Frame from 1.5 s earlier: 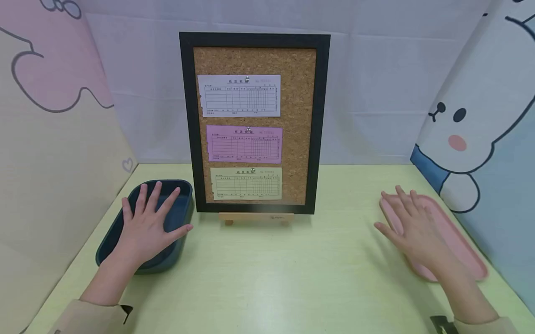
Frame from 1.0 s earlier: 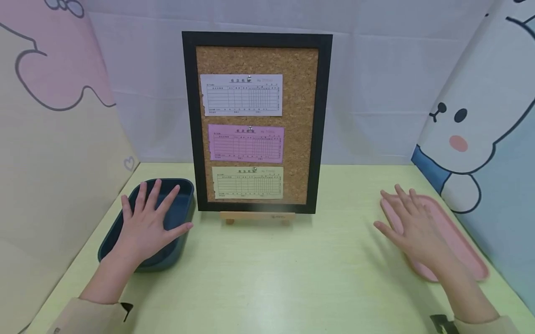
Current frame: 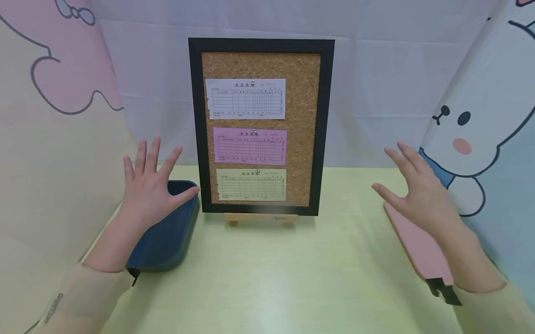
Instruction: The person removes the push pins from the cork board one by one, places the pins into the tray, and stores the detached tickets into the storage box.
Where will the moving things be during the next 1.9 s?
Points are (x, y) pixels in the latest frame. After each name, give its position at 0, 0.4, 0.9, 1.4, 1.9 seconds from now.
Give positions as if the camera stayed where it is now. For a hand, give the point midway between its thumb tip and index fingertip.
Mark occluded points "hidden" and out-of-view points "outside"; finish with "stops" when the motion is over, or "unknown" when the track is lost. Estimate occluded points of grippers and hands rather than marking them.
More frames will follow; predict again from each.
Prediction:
left hand: (188, 169) (192, 145) (198, 119) (204, 97) (211, 87)
right hand: (379, 169) (371, 139) (352, 103) (322, 77) (290, 66)

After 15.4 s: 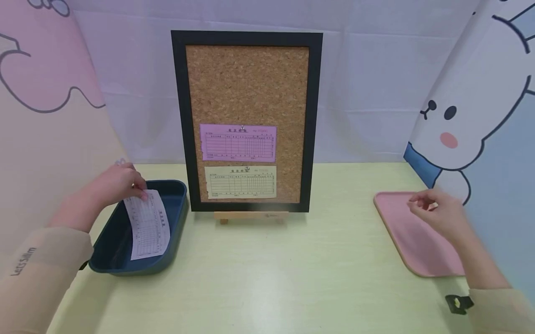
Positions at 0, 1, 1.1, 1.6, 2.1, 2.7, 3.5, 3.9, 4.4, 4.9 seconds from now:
white paper ticket: (149, 225) (151, 235) stops
small metal push pin: (410, 202) (402, 221) stops
left hand: (144, 198) (153, 212) (154, 211) (157, 210) (156, 209) (160, 194) (170, 165) (178, 153) (188, 144) (196, 138)
right hand: (409, 204) (402, 223) (402, 224) (406, 225) (407, 223) (414, 204) (407, 183) (396, 174) (373, 165) (342, 157)

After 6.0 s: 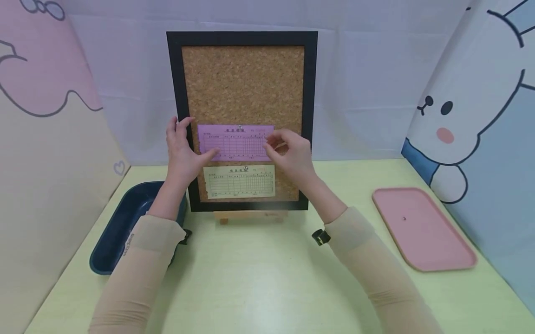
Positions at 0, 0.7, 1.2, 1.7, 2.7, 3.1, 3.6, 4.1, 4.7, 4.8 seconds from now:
left hand: (204, 134) (207, 136) (208, 138) (209, 142) (206, 145) (212, 150) (202, 152) stops
right hand: (265, 143) (244, 133) (241, 131) stops

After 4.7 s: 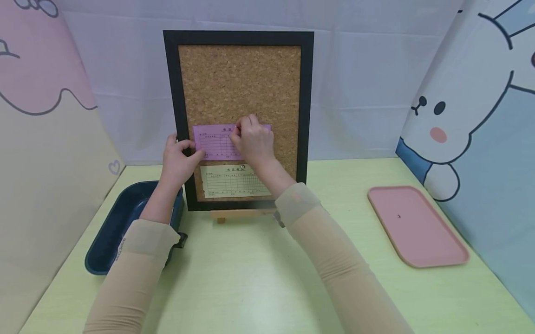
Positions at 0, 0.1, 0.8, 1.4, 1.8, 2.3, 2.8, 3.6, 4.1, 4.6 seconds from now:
pink paper ticket: (230, 143) (230, 143) (230, 143) (231, 143) (230, 143) (231, 143) (233, 143) (228, 142) (221, 140) (212, 138)
small metal push pin: (236, 127) (235, 127) (236, 127) (235, 127) (235, 127) (236, 127) (240, 128) (270, 113) (296, 108) (328, 107)
left hand: (199, 151) (199, 151) (199, 151) (200, 151) (199, 151) (200, 151) (200, 152) (196, 150) (187, 148) (179, 145)
right hand: (238, 128) (238, 128) (236, 128) (236, 127) (237, 127) (237, 128) (241, 128) (272, 113) (299, 108) (332, 104)

